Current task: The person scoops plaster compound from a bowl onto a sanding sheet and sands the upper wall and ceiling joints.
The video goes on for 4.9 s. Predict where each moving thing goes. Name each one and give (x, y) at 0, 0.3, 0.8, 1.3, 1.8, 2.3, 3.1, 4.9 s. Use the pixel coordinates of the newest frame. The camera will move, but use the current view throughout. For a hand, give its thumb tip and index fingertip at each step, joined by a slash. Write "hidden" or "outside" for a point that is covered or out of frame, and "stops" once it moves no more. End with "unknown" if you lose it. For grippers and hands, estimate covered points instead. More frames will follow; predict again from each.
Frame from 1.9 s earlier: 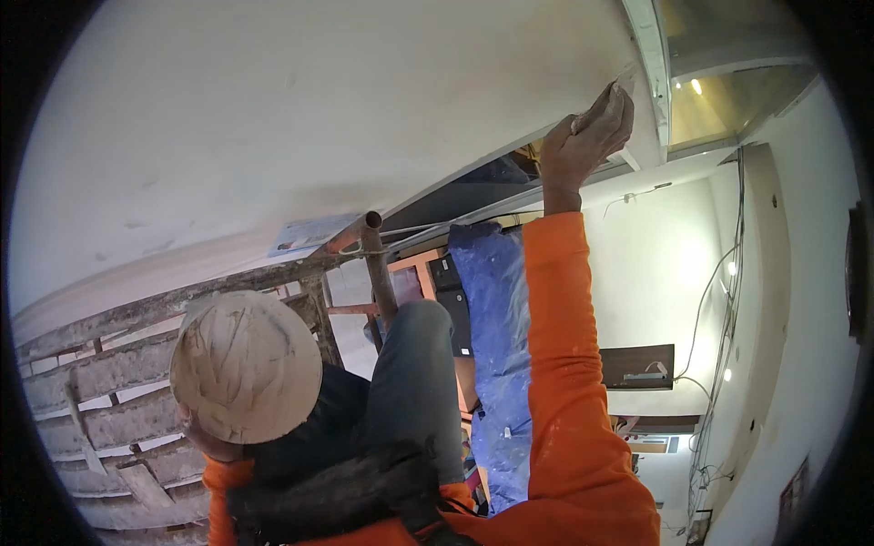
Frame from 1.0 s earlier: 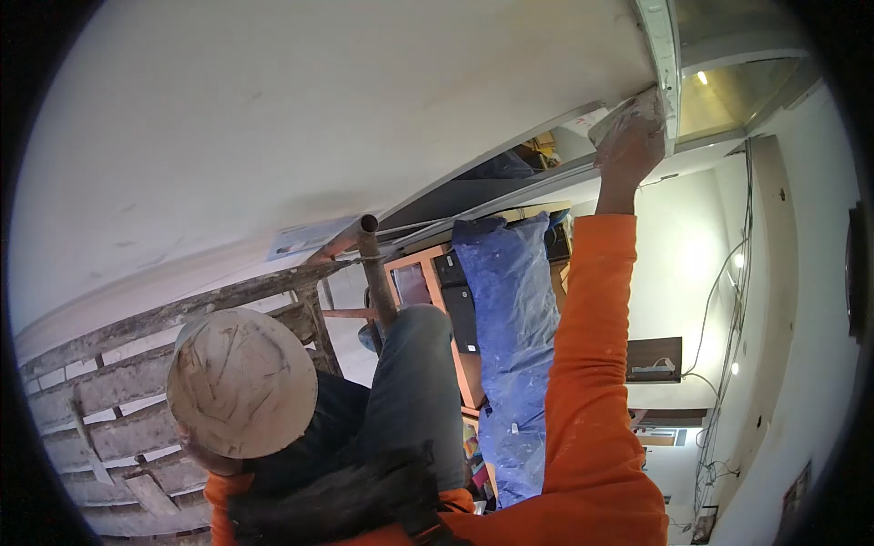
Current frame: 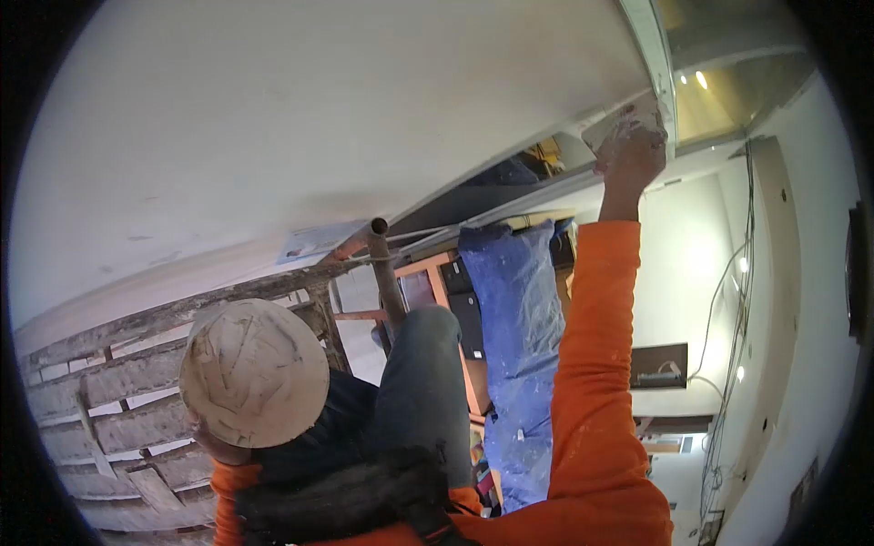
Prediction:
round bowl of plaster compound: (254, 373) (265, 369) (250, 357) (220, 382) (260, 419) (240, 395) (128, 382) (142, 390)
plaster-coated red sheet scraper: (621, 123) (577, 79) (224, 104) (376, 428) (372, 426) (332, 454) (566, 159) outside
left hand: (185, 409)/(192, 376) (193, 406)/(200, 370) (190, 407)/(188, 364) (178, 476)/(168, 423) (298, 525)/(243, 460) (254, 495)/(215, 434) (121, 435)/(127, 409) unknown
right hand: (638, 126)/(640, 120) (587, 60)/(593, 55) (291, 140)/(269, 89) (410, 415)/(383, 384) (316, 427)/(320, 410) (319, 456)/(313, 444) (537, 201)/(567, 163) outside

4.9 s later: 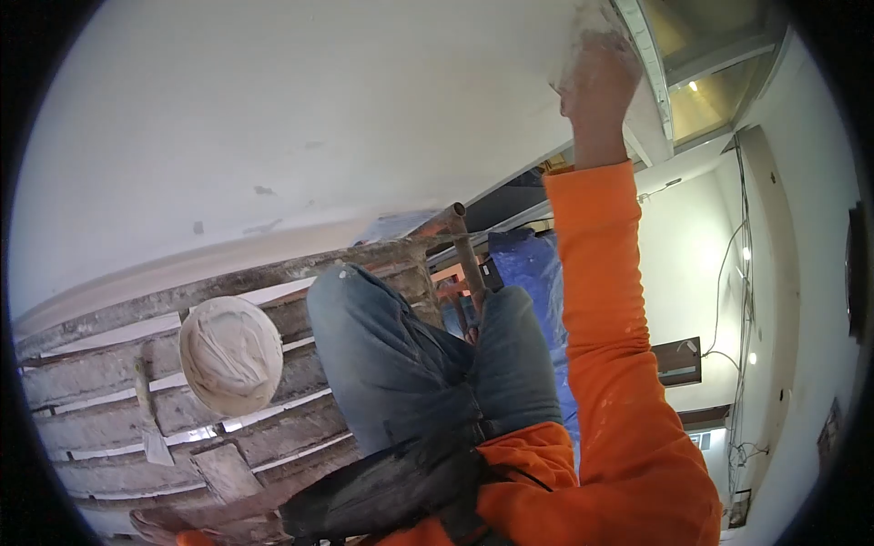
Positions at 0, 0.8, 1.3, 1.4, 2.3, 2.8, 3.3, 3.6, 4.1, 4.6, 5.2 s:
plaster-coated red sheet scraper: (590, 34) (590, 51) (623, 105) (624, 96) (623, 99) (608, 92) (604, 58) (626, 109) (609, 70) (626, 129) (627, 101)
right hand: (593, 45)/(587, 47) (593, 58)/(590, 47) (634, 103)/(632, 91) (631, 90)/(630, 76) (631, 90)/(631, 89) (616, 94)/(613, 82) (610, 58)/(604, 53) (631, 103)/(625, 100) (607, 45)/(598, 49) (617, 126)/(618, 122) (622, 95)/(627, 93)

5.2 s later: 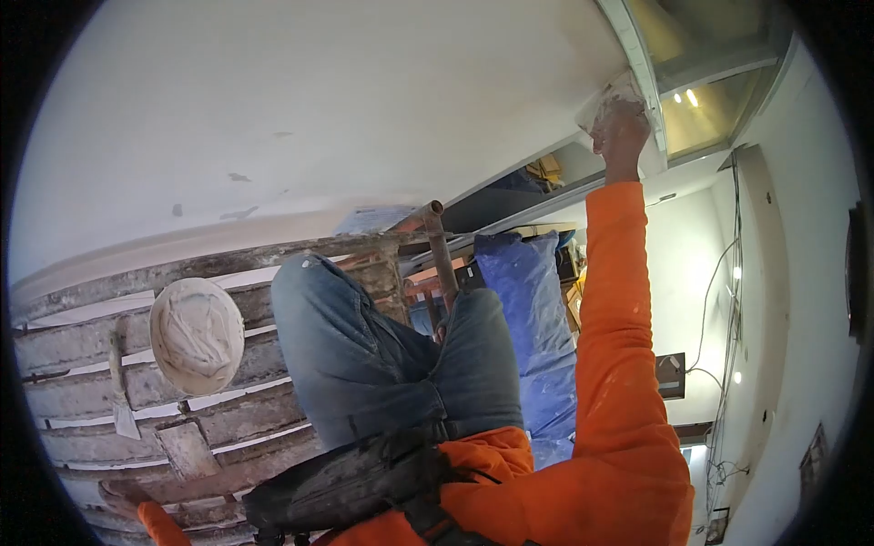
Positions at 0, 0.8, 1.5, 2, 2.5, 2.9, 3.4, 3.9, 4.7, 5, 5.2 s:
plaster-coated red sheet scraper: (612, 104) (615, 129) (532, 39) (566, 56) (565, 21) (579, 93) (556, 67) (574, 10) (571, 19) (583, 88) (597, 91)
right hand: (607, 97)/(612, 96) (607, 131)/(613, 131) outside/(533, 7) (551, 84)/(571, 46) (526, 43)/(540, 7) (574, 98)/(572, 94) (552, 67)/(555, 46) (532, 47)/(562, 7) (530, 42)/(556, 2) (583, 113)/(594, 93) (605, 93)/(597, 88)

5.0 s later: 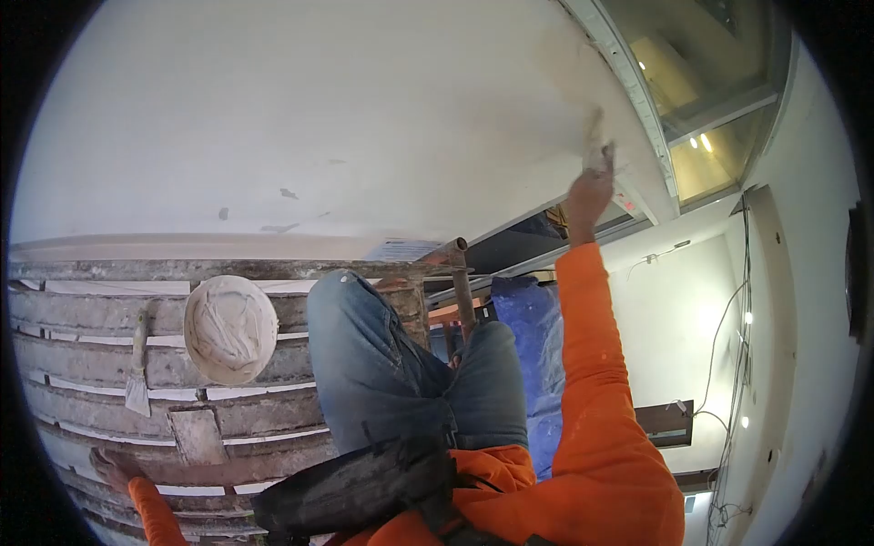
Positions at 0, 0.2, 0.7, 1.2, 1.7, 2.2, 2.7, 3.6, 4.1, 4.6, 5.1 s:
plaster-coated red sheet scraper: (597, 139) (609, 141) (566, 110) (556, 72) (591, 115) (602, 126) (552, 133) (517, 64) (548, 30) (587, 146) outside
right hand: (596, 162)/(605, 144) (617, 144)/(610, 139) (573, 111)/(562, 103) (550, 96)/(552, 69) (611, 106)/(588, 108) (604, 114)/(606, 111) (563, 123)/(565, 114) (513, 67)/(515, 40) (506, 56)/(521, 9) (566, 135)/(578, 113) (447, 8)/outside

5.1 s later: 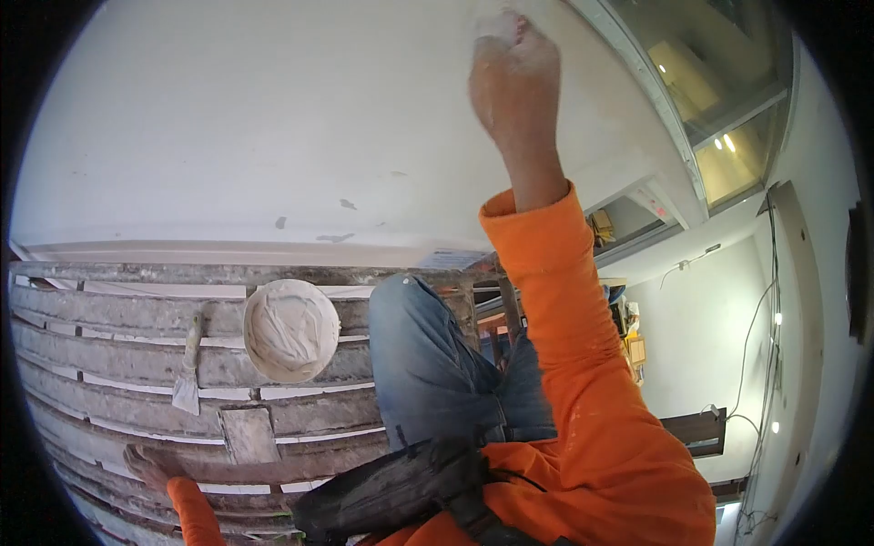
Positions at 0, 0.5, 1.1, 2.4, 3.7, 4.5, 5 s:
plaster-coated red sheet scraper: (503, 27) (563, 44) (629, 163) (527, 18) (595, 111) (493, 17) (552, 69)
right hand: (515, 44)/(507, 14) (535, 71)/(547, 27) (617, 165)/(635, 139) (487, 38)/outside (582, 125)/(592, 81) (490, 51)/(484, 8) (545, 93)/(553, 64)

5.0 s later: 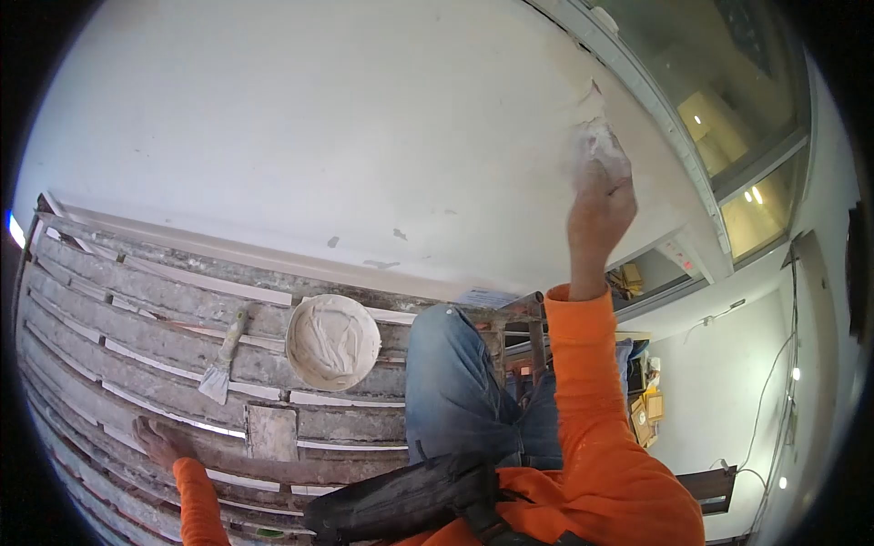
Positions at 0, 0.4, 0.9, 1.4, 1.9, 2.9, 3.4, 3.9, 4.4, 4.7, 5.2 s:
plaster-coated red sheet scraper: (597, 136) (587, 91) (581, 83) (646, 184) (585, 96) (492, 64) (653, 191) (605, 110) (643, 181) (553, 59) (580, 170)
right hand: (590, 157)/(598, 132) (561, 121)/(572, 79) (550, 106)/(567, 63) (631, 194)/(645, 159) (572, 144)/(590, 82) (501, 91)/(500, 43) (661, 185)/(663, 177) (612, 124)/(609, 117) (656, 161)/(652, 159) (551, 76)/(547, 63) (608, 189)/(602, 166)

